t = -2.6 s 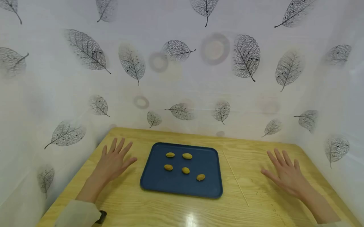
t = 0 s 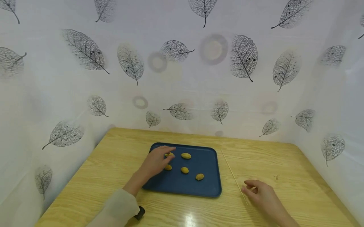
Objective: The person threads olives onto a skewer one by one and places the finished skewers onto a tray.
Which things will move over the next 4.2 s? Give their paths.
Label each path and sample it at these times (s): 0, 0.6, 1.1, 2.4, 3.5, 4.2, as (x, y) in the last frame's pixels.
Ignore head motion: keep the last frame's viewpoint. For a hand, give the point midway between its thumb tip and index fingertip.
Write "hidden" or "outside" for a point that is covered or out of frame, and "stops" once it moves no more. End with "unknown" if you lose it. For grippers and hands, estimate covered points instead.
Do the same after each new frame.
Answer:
wooden skewer: (233, 177) (233, 177) (233, 177) (235, 176) (239, 164) (224, 167)
yellow-green olive: (186, 156) (186, 156) (186, 156) (187, 156) (185, 151) (175, 153)
left hand: (175, 154) (183, 153) (186, 154) (188, 156) (186, 152) (177, 154)
right hand: (243, 187) (241, 192) (241, 195) (244, 193) (248, 182) (240, 182)

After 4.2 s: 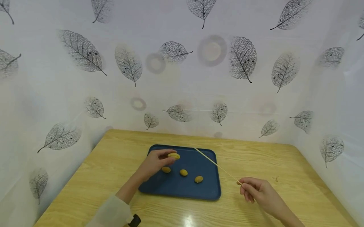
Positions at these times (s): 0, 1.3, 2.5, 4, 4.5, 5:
wooden skewer: (223, 170) (212, 176) (210, 176) (203, 176) stops
yellow-green olive: (174, 156) (174, 159) (177, 161) stops
left hand: (176, 156) (177, 158) (180, 161) (179, 165) stops
right hand: (240, 184) (234, 186) (232, 188) (225, 189) stops

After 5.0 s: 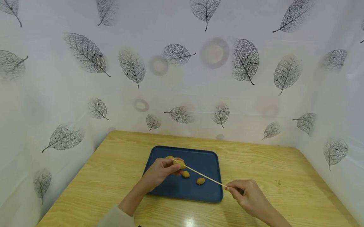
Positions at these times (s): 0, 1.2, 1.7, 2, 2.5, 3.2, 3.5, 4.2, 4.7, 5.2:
yellow-green olive: (179, 164) (182, 166) (183, 166) (183, 166) (184, 167) (186, 168) (186, 168) (187, 169) (188, 170) (189, 171)
left hand: (183, 167) (185, 169) (186, 169) (186, 170) (187, 170) (189, 171) (189, 172) (191, 171) (192, 173) (193, 174)

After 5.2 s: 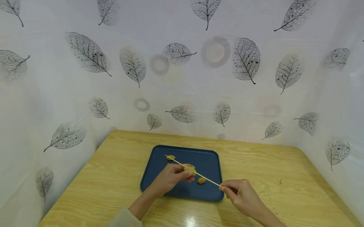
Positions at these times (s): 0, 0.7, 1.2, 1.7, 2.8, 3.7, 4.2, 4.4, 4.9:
yellow-green olive: (190, 170) (191, 171) (191, 172) (193, 173) (194, 173) (196, 173) stops
left hand: (194, 173) (194, 174) (194, 175) (196, 176) (197, 177) (198, 177) stops

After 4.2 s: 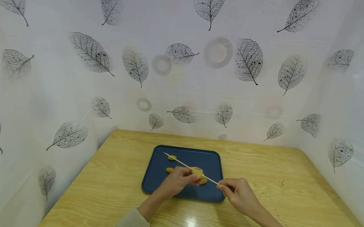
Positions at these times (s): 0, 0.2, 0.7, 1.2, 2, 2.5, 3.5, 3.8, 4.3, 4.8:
yellow-green olive: (198, 173) (198, 174) (200, 175) (200, 176) (202, 178) (202, 178) (204, 180) (205, 180) (206, 182) (206, 183)
left hand: (201, 177) (201, 178) (203, 178) (203, 180) (205, 181) (205, 181) (207, 183) (208, 184) stops

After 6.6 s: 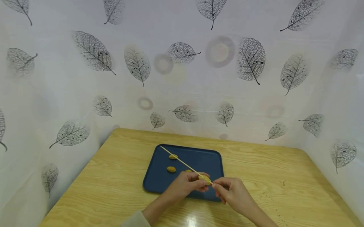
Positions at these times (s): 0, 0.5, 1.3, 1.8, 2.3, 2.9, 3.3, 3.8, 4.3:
wooden skewer: (193, 170) (192, 169) (197, 169) (204, 169) (210, 171) (214, 171) stops
yellow-green olive: (205, 180) (204, 178) (208, 178) (215, 179) (220, 181) (223, 180) stops
left hand: (208, 182) (207, 179) (186, 169) (167, 159) (165, 154) (171, 154) (172, 156) (174, 157) (173, 152)
right hand: (211, 188) (210, 187) (214, 187) (221, 188) (226, 187) (229, 187) stops

